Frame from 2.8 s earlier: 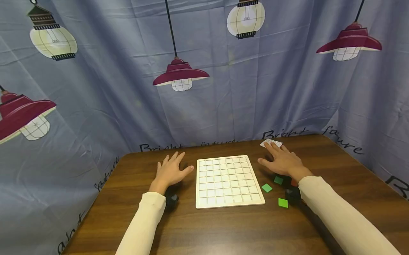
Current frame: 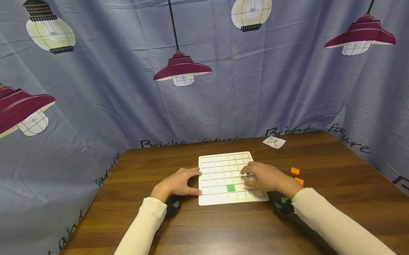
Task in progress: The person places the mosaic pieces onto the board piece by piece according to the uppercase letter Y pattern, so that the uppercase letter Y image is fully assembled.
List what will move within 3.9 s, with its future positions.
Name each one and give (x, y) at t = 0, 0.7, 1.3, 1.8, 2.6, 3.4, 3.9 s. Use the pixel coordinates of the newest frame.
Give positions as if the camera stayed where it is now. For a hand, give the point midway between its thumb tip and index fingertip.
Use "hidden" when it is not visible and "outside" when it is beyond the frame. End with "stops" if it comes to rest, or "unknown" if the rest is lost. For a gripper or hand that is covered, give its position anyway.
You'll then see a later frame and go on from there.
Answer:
green square tile: hidden (272, 190) (240, 178) (228, 180) stops
right hand: (247, 180) (277, 194) (245, 180) (232, 183) (233, 182) (286, 206) (286, 203)

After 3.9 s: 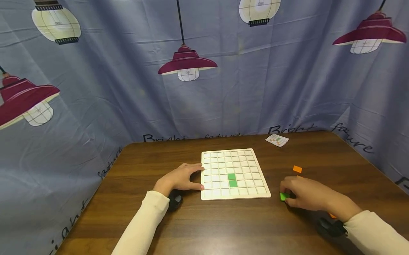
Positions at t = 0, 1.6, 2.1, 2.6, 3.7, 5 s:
lime green square tile: (284, 196) (231, 170) stops
orange square tile: (297, 169) (297, 169) (292, 168) (287, 167) (213, 158) (213, 159)
right hand: (287, 200) (239, 166) (297, 171) (288, 167) (217, 162) (218, 163)

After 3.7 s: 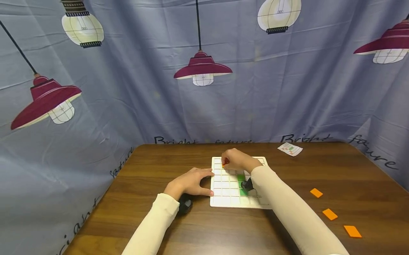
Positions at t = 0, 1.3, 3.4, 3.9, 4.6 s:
orange square tile: (316, 193) (316, 193) (316, 193) (302, 187) (237, 168)
right hand: (227, 168) (228, 169) (312, 191) (306, 188) (239, 172)

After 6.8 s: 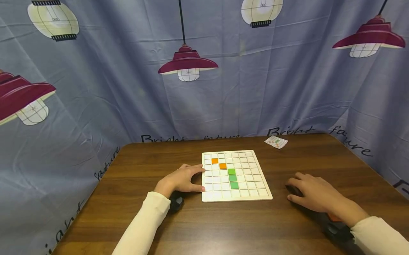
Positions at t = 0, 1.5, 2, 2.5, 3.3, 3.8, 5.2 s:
orange square tile: (334, 217) (334, 217) (334, 217) (334, 217) (334, 217) (334, 217) (277, 173)
right hand: (290, 192) (247, 171) (240, 168) (241, 168) (262, 177) (319, 205) (281, 177)

